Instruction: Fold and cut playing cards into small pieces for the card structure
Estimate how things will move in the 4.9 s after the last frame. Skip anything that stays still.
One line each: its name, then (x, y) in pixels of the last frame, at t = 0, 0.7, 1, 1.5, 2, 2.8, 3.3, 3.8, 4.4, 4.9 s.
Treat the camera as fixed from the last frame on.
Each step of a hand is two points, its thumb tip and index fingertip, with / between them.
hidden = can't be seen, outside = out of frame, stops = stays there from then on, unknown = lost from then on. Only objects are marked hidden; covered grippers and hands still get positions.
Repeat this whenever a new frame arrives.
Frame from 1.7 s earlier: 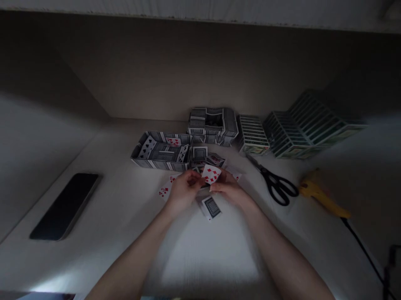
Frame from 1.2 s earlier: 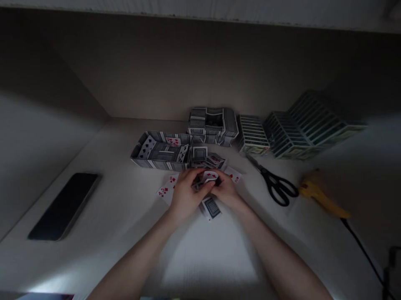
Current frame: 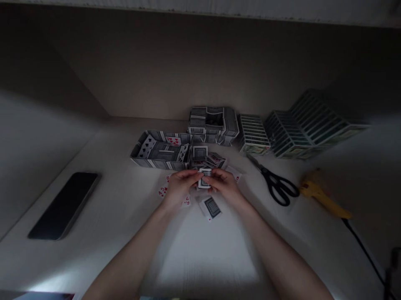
left hand: (203, 174)/(200, 173) (202, 172)/(202, 171) (201, 173)/(202, 172) (200, 174)/(201, 173) (200, 172)/(200, 172) (200, 171)/(199, 171) (199, 172)/(197, 171) (202, 174)/(201, 168) (210, 190)/(207, 165) (210, 190)/(207, 166)
right hand: (204, 179)/(208, 179) (204, 177)/(202, 177) (204, 178)/(201, 177) (204, 179)/(202, 178) (203, 179)/(202, 177) (204, 180)/(206, 181) (205, 179)/(205, 180) (206, 177)/(207, 179) (213, 176)/(211, 177) (212, 177)/(207, 174)

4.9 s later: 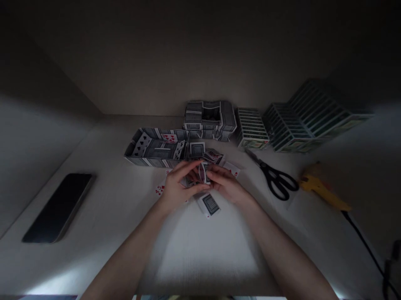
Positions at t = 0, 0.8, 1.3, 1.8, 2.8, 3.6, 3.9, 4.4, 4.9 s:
right hand: (209, 174)/(205, 171) (203, 182)/(199, 179) (202, 180)/(198, 174) (203, 182)/(198, 175) (206, 178)/(202, 172) (208, 176)/(206, 176) (206, 178)/(204, 174) (205, 177)/(204, 174) (205, 179)/(207, 181)

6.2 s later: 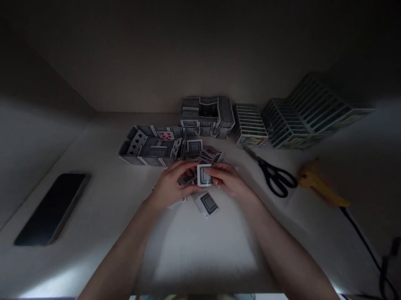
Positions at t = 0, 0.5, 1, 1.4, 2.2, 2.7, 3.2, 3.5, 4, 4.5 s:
left hand: (202, 189)/(199, 165) (200, 188)/(200, 166) (200, 190)/(199, 167) (201, 191)/(199, 167) (206, 192)/(201, 168) (207, 197)/(203, 166) (207, 193)/(203, 167) (206, 193)/(204, 167) (204, 191)/(202, 168) (202, 172)/(199, 172)
right hand: (206, 171)/(209, 174) (206, 171)/(210, 174) (206, 170)/(210, 174) (206, 170)/(211, 173) (206, 173)/(205, 176) (206, 176)/(204, 175) (206, 175)/(202, 172) (206, 175)/(203, 173) (204, 175)/(201, 170) (203, 172)/(206, 174)

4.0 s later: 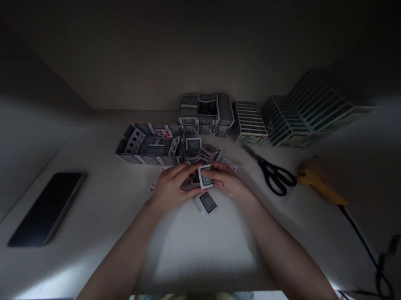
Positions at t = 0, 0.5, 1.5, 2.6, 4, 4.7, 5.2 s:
ten of diamonds playing card: (206, 177) (203, 176) (197, 171) stops
left hand: (203, 190)/(201, 167) (201, 171)/(198, 171) (195, 169)/(192, 166) stops
right hand: (203, 174)/(201, 169) (202, 171)/(205, 173) (197, 175)/(198, 180) stops

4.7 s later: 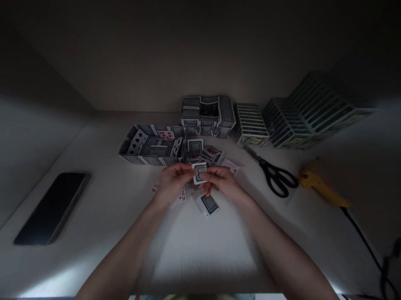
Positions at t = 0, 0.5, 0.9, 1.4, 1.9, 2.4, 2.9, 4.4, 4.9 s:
ten of diamonds playing card: (200, 173) (201, 173) (201, 173) (201, 174) (198, 167) (192, 167) (189, 169) (196, 166) (201, 171)
left hand: (197, 171)/(192, 170) (197, 171)/(193, 170) (199, 172)/(193, 171) (199, 173)/(194, 172) (199, 171)/(193, 164) (204, 176)/(195, 165) (193, 166)/(190, 169) (196, 169)/(192, 166) (197, 170)/(195, 169)
right hand: (200, 175)/(201, 180) (201, 175)/(202, 181) (201, 173)/(207, 182) (202, 172)/(207, 180) (205, 167)/(206, 171) (203, 172)/(199, 162) (198, 177)/(195, 174) (205, 166)/(204, 160) (196, 182)/(199, 161)

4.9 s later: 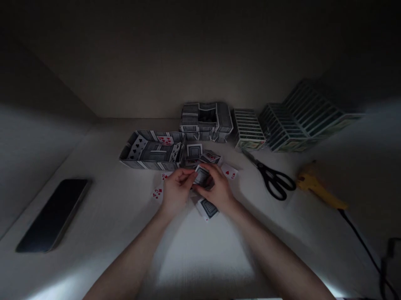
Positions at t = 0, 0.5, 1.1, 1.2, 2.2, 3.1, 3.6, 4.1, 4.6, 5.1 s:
ten of diamonds playing card: (200, 175) (200, 176) (201, 178) (201, 178) (202, 180) (201, 177) (203, 178) (206, 182) (203, 180) (202, 174)
left hand: (197, 175)/(195, 173) (196, 173)/(195, 174) (197, 176)/(195, 175) (197, 176)/(195, 175) (199, 177)/(201, 180) (199, 175)/(202, 175) (200, 175)/(201, 182) (203, 178)/(205, 185) (201, 175)/(200, 185) (202, 169)/(198, 179)
right hand: (196, 186)/(199, 166) (199, 185)/(196, 167) (199, 187)/(195, 168) (199, 188)/(195, 169) (200, 187)/(195, 169) (205, 171)/(205, 173) (206, 170)/(207, 174) (209, 173)/(210, 178) (208, 172)/(207, 178) (206, 165)/(204, 175)

